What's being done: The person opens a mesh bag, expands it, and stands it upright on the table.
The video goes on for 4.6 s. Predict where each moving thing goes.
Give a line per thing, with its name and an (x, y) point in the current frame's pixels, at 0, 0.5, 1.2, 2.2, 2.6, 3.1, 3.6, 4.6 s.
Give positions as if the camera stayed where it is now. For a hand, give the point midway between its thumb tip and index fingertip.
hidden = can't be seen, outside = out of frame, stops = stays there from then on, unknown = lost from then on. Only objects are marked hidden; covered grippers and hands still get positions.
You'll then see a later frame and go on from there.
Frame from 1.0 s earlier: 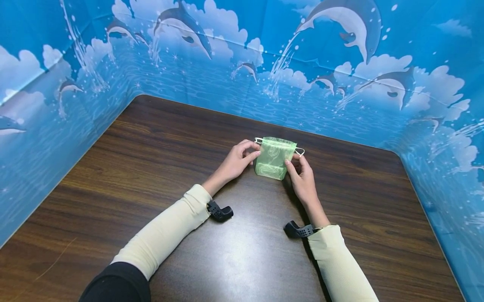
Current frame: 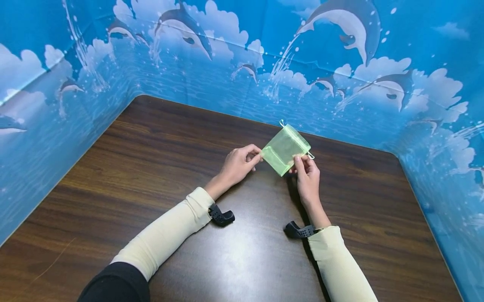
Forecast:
green mesh drawstring bag: (285, 150) (280, 142) (278, 154) (275, 149) (271, 150) (273, 151) (281, 150) (272, 146)
left hand: (257, 154) (259, 160) (253, 159) (253, 156) (254, 151) (255, 150) (263, 155) (253, 142)
right hand: (289, 156) (278, 162) (270, 173) (280, 165) (281, 159) (281, 165) (291, 164) (278, 160)

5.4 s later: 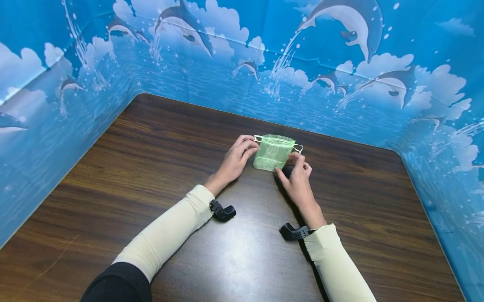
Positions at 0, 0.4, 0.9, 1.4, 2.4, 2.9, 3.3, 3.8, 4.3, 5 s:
green mesh drawstring bag: (273, 153) (272, 154) (272, 153) (274, 153) (271, 179) (264, 180) (254, 176) (256, 174) (268, 169) (264, 182)
left hand: (252, 148) (253, 147) (254, 148) (253, 147) (262, 159) (261, 161) (262, 162) (262, 161) (266, 165) (264, 167)
right hand: (278, 161) (279, 162) (279, 159) (274, 166) (272, 162) (272, 162) (277, 169) (272, 172) (280, 167) (279, 164)

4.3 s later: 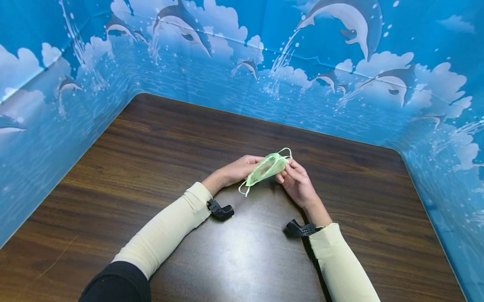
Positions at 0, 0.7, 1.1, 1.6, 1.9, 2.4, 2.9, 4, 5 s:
green mesh drawstring bag: (267, 169) (263, 181) (272, 182) (277, 168) (279, 158) (276, 155) (275, 154) (284, 152) (277, 151)
left hand: (266, 165) (263, 167) (260, 164) (258, 154) (256, 150) (259, 150) (257, 149) (266, 164) (263, 160)
right hand: (279, 166) (278, 163) (285, 168) (280, 158) (277, 160) (283, 155) (285, 155) (289, 156) (269, 166)

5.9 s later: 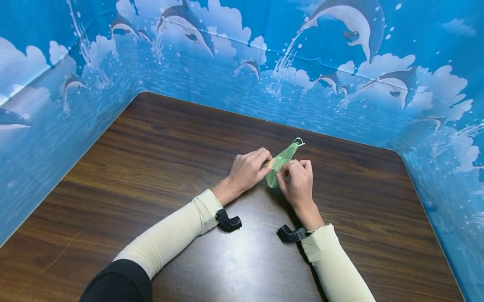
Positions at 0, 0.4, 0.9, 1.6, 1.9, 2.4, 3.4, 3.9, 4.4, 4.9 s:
green mesh drawstring bag: (281, 162) (281, 147) (283, 146) (284, 147) (282, 156) (276, 148) (275, 157) (267, 158) (275, 154) (277, 147)
left hand: (266, 164) (264, 157) (264, 154) (262, 149) (259, 148) (260, 146) (258, 149) (267, 162) (262, 160) (257, 152)
right hand: (277, 168) (277, 165) (281, 167) (279, 166) (277, 168) (269, 176) (281, 157) (271, 166) (278, 167) (276, 164)

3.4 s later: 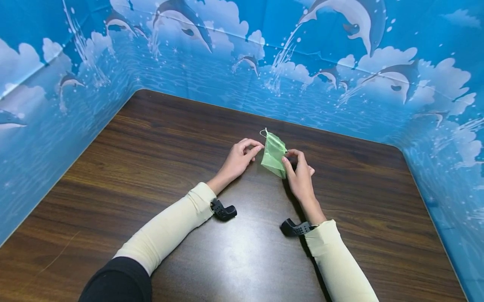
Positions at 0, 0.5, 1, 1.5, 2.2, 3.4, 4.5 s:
green mesh drawstring bag: (275, 154) (266, 154) (274, 151) (276, 144) (277, 143) (271, 143) (275, 148)
left hand: (257, 146) (266, 159) (260, 157) (256, 149) (259, 148) (253, 141) (259, 136)
right hand: (280, 154) (270, 163) (277, 164) (275, 161) (280, 159) (279, 157) (277, 154)

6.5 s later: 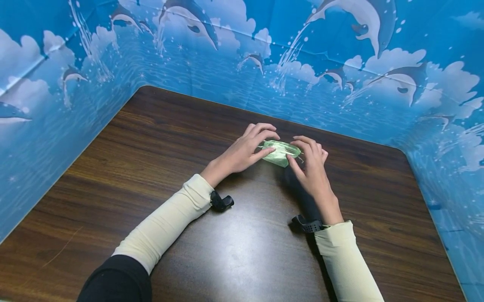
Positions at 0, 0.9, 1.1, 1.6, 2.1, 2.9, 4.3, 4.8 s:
green mesh drawstring bag: (280, 153) (284, 177) (275, 175) (271, 177) (280, 156) stops
left hand: (271, 144) (270, 156) (262, 159) (263, 154) (266, 141) (259, 132) (268, 140) (272, 146)
right hand: (283, 150) (287, 158) (284, 161) (283, 169) (282, 157) (286, 150) stops

